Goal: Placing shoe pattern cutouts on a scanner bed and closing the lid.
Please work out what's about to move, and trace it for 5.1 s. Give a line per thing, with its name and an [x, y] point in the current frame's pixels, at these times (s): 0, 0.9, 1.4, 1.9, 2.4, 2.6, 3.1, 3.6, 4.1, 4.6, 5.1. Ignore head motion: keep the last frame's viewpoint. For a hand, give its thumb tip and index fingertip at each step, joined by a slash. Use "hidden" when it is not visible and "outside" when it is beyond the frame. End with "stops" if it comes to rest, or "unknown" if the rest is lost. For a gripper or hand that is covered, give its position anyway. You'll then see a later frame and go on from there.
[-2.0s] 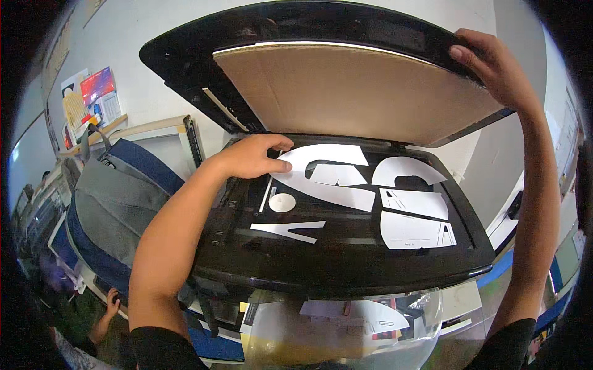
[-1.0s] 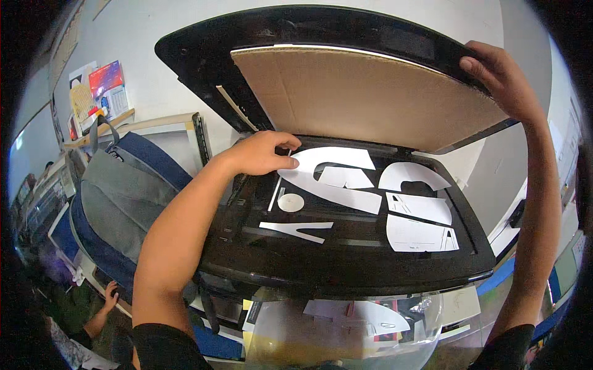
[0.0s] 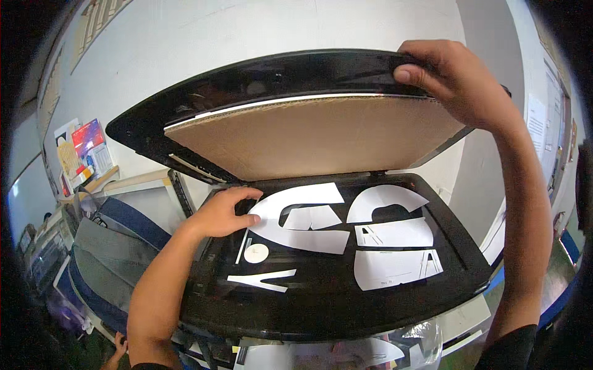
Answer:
black scanner lid with cardboard lining: [301, 116] [304, 113] [302, 112] [302, 112] [323, 114] [328, 115] [307, 125] [301, 136] [292, 162] [295, 175] [312, 179]
left hand: [259, 222]/[259, 194] [266, 239]/[268, 208] [268, 240]/[267, 207] [268, 237]/[267, 205] [262, 230]/[262, 198] [259, 224]/[260, 190] [251, 198]/[250, 185] [137, 187]/[126, 168] [129, 170]/[126, 140] [128, 170]/[129, 151] [131, 183]/[122, 171]
right hand: [398, 73]/[411, 69] [393, 73]/[413, 74] [399, 64]/[414, 62] [398, 69]/[409, 64] [395, 69]/[416, 74] [393, 65]/[417, 74] [399, 79]/[415, 79] [411, 100]/[422, 90] [417, 119]/[427, 109] [424, 140]/[429, 127] [506, 162]/[504, 144]

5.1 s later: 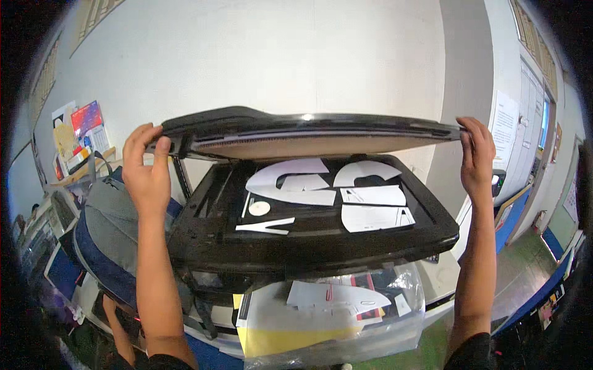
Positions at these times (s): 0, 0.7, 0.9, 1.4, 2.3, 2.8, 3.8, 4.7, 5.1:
black scanner lid with cardboard lining: [313, 132] [324, 133] [327, 134] [315, 147] [314, 146] [314, 146] [322, 131] [311, 163] [310, 174]
large U-shaped white paper cutout: [278, 187] [278, 187] [278, 187] [278, 187] [284, 202] [286, 201] [283, 192] stops
left hand: [163, 139]/[154, 130] [147, 164]/[121, 153] [140, 171]/[116, 164] [269, 193]/[276, 189] [288, 187]/[288, 187] [288, 188]/[288, 185] [126, 177]/[124, 155] [126, 185]/[125, 169] [133, 194]/[133, 177]
right hand: [459, 134]/[457, 121] [479, 148]/[475, 141] [481, 151]/[477, 143] [482, 147]/[478, 140] [481, 144]/[477, 138] [483, 144]/[478, 137] [487, 149]/[482, 141] [490, 161]/[485, 152] [485, 169]/[479, 159]

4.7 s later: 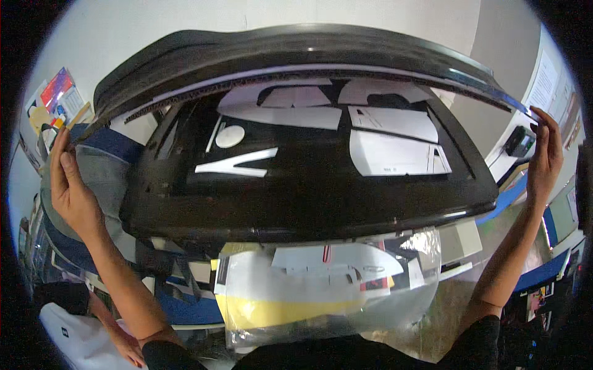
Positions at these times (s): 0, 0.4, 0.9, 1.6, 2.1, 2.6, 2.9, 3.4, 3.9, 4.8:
black scanner lid with cardboard lining: [301, 54] [301, 77] [299, 89] [296, 105] [295, 115] [299, 112] [309, 111] [357, 98] [321, 105] [293, 121]
left hand: [63, 151]/[63, 130] [72, 158]/[72, 136] [77, 163]/[76, 141] [79, 166]/[78, 146] [80, 171]/[80, 150] [84, 172]/[85, 153] [85, 176]/[85, 157] [87, 183]/[84, 161] stops
right hand: [541, 123]/[535, 109] [534, 129]/[528, 115] [531, 134]/[526, 119] [529, 137]/[523, 122] [528, 143]/[524, 127] [525, 147]/[524, 133] [521, 149]/[521, 135] [514, 156]/[519, 140] [518, 158]/[521, 141] [524, 154]/[522, 140]

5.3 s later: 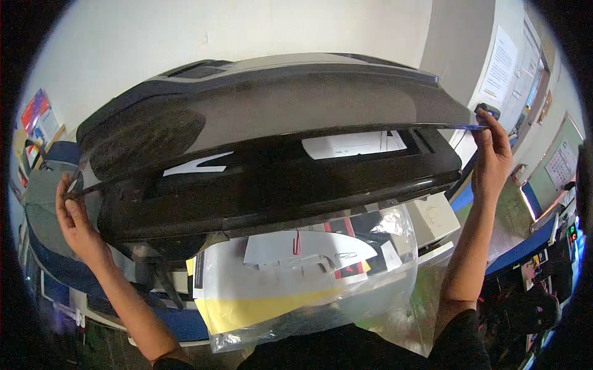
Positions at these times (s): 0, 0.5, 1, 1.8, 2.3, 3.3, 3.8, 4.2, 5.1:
black scanner lid with cardboard lining: [276, 102] [292, 93] [277, 107] [272, 83] [268, 85] [270, 92] [282, 99] [283, 102] [278, 104]
left hand: [65, 198]/[63, 178] [65, 196]/[63, 178] [57, 195]/[58, 177] [55, 182]/[57, 166] [57, 182]/[59, 167] [54, 186]/[56, 169] [57, 188]/[58, 169] stops
right hand: [484, 128]/[484, 114] [479, 128]/[481, 114] [473, 138]/[482, 137] [405, 148]/[397, 133] [425, 143]/[418, 137] [400, 179]/[387, 161] [430, 149]/[408, 135] [436, 145]/[417, 144] [422, 156]/[404, 153]

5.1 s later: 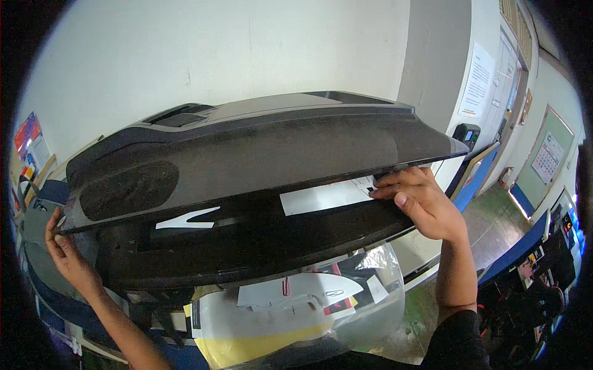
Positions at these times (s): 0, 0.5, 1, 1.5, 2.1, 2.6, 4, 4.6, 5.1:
black scanner lid with cardboard lining: [259, 150] [259, 150] [243, 155] [212, 148] [238, 150] [233, 166] [237, 193] [234, 210] [231, 220]
left hand: [55, 234]/[53, 213] [52, 233]/[52, 214] [50, 222]/[51, 205] [57, 229]/[56, 213] [57, 231]/[57, 214] [49, 227]/[51, 208] [60, 237]/[59, 219] [63, 243]/[63, 225] [67, 246]/[65, 228]
right hand: [398, 198]/[382, 193] [415, 203]/[398, 196] [463, 153]/[476, 124] [462, 154]/[464, 131] [464, 155]/[463, 134] [474, 144]/[463, 126] [473, 155]/[461, 139] [471, 161]/[460, 145] [470, 166]/[460, 149]

